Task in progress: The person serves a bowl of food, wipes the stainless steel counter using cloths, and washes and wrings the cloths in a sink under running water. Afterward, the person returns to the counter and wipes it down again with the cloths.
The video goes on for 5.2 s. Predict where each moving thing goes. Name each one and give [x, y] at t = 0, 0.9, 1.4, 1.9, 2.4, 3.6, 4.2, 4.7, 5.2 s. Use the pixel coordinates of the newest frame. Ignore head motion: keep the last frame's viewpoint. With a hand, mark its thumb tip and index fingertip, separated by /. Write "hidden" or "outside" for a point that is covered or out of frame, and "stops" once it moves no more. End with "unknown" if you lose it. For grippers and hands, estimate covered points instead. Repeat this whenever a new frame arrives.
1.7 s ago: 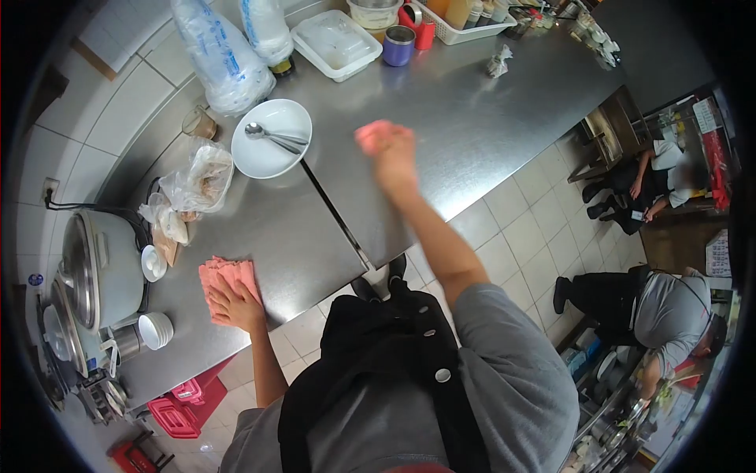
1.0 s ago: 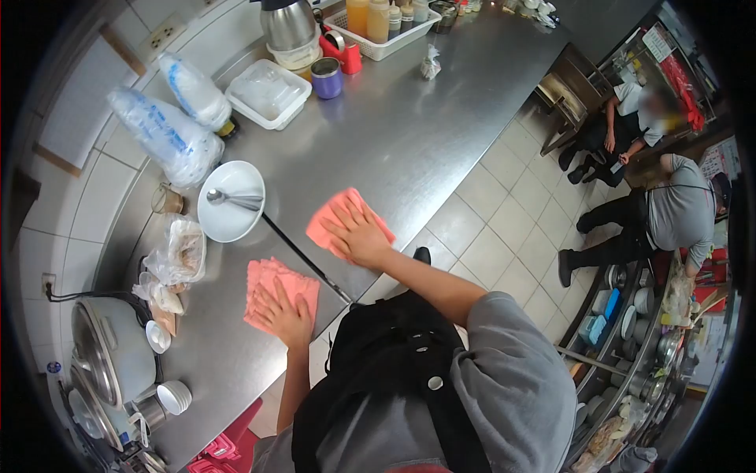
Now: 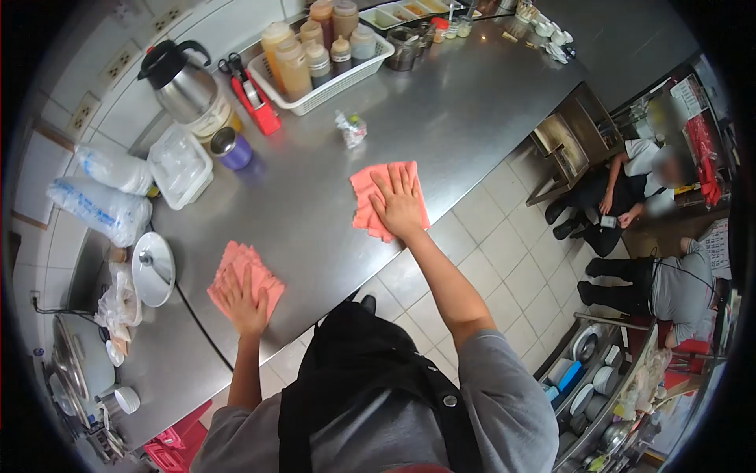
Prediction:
pink cloth with frayed edges: [246, 284] [403, 170] [415, 155] [417, 155] [447, 143] [468, 103] stops
pink cloth with smooth edges: [389, 199] [484, 122] [467, 63] [482, 118] [518, 116] [486, 75] stops
wooden clothespin: [509, 37] [509, 37] [509, 37] [509, 37] [509, 37] [542, 79] [555, 134] [547, 140] [536, 135]
left hand: [263, 287]/[248, 263] [433, 172]/[425, 144] [442, 148]/[428, 126] [442, 140]/[427, 121] [474, 132]/[460, 111] [557, 139]/[557, 134] [513, 139]/[507, 134] [539, 129]/[534, 127] [538, 133]/[534, 129]
right hand: [371, 194]/[375, 170] [473, 112]/[478, 97] [464, 54]/[461, 45] [485, 115]/[479, 101] [516, 108]/[515, 92] [549, 83]/[545, 77] [561, 138]/[556, 136] [551, 144]/[547, 144] [540, 140]/[537, 141]

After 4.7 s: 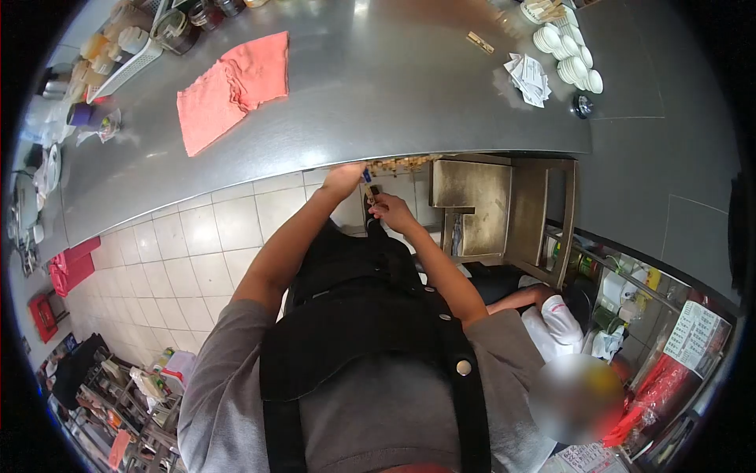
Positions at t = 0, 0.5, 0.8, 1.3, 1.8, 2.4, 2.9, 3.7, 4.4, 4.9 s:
pink cloth with frayed edges: [206, 111] [206, 111] [206, 111] [206, 111] [206, 111] [206, 111] [206, 111] [271, 120] [269, 125] [268, 130]
pink cloth with smooth edges: [256, 69] [256, 69] [256, 69] [256, 69] [256, 69] [256, 69] [254, 70] [356, 65] [388, 100] [444, 118]
wooden clothespin: [370, 195] [349, 179] [350, 171] [350, 167] hidden hidden hidden hidden hidden hidden
wooden clothespin: [480, 43] [480, 43] [480, 43] [476, 40] [418, 117] [346, 173] hidden hidden hidden hidden
left hand: [356, 173]/[355, 166] [332, 180]/[336, 170] [344, 182]/[342, 169] [346, 184]/[340, 170] [325, 186]/[337, 166] [323, 190]/[331, 163] [268, 110]/[270, 92] [289, 103]/[280, 80] unknown
right hand: [372, 205]/[370, 199] [352, 189]/[347, 187] [351, 185]/[349, 180] [475, 46]/[485, 33] [422, 134]/[425, 125] [344, 184]/[342, 180] [349, 207]/[348, 199] [355, 54]/[351, 33] [385, 86]/[379, 63] [448, 104]/[441, 81]

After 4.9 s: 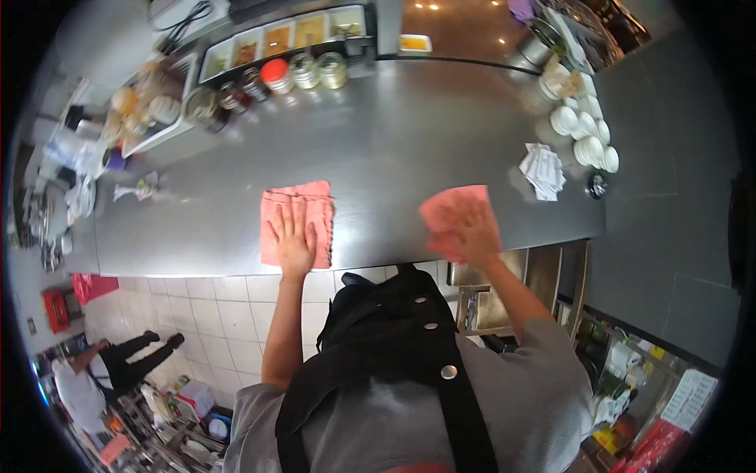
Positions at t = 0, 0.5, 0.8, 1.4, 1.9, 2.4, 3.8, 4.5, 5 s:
pink cloth with frayed edges: [297, 225] [227, 240] [224, 238] [302, 214] hidden hidden [302, 220] [288, 201] [282, 196]
pink cloth with smooth edges: [458, 221] [299, 165] [338, 234] [420, 217] [420, 217] [463, 183] [393, 97] [378, 241] [278, 255]
pile of white paper slips: [542, 171] [542, 171] [542, 171] [547, 166] [598, 207] [595, 215] stops
left hand: [308, 223]/[299, 200] [229, 234]/[214, 221] [229, 233]/[214, 219] [326, 208]/[308, 189] unknown
right hand: [460, 216]/[455, 194] [280, 176]/[277, 155] [325, 249]/[310, 233] [567, 157]/[571, 156] [615, 203]/[616, 204] [460, 188]/[460, 170] [375, 94]/[380, 76] [363, 267]/[342, 245] [272, 272]/[243, 267]

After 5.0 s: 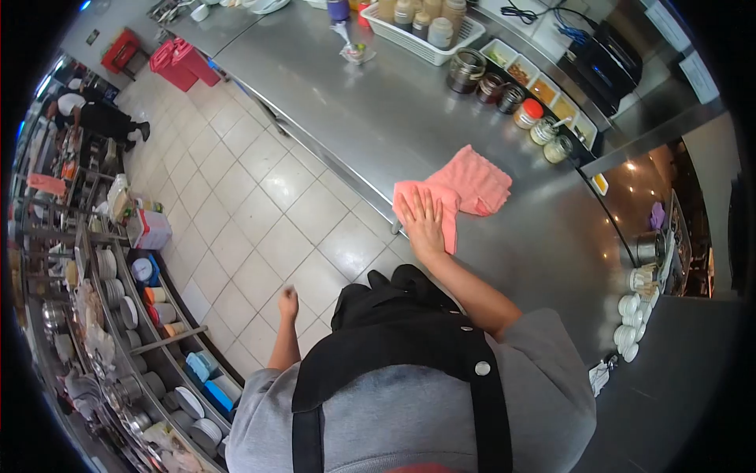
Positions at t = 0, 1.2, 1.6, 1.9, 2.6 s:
pink cloth with smooth edges: [425, 213] [316, 96] [311, 74] [278, 40] [234, 58]
left hand: [297, 290]/[294, 286] [270, 127]/[272, 114] [319, 83]/[320, 64] [286, 42]/[286, 30] [245, 54]/[236, 50]
right hand: [412, 219]/[402, 192] [358, 79]/[374, 66] [367, 76]/[376, 70] [360, 79]/[365, 78] [357, 95]/[358, 95]

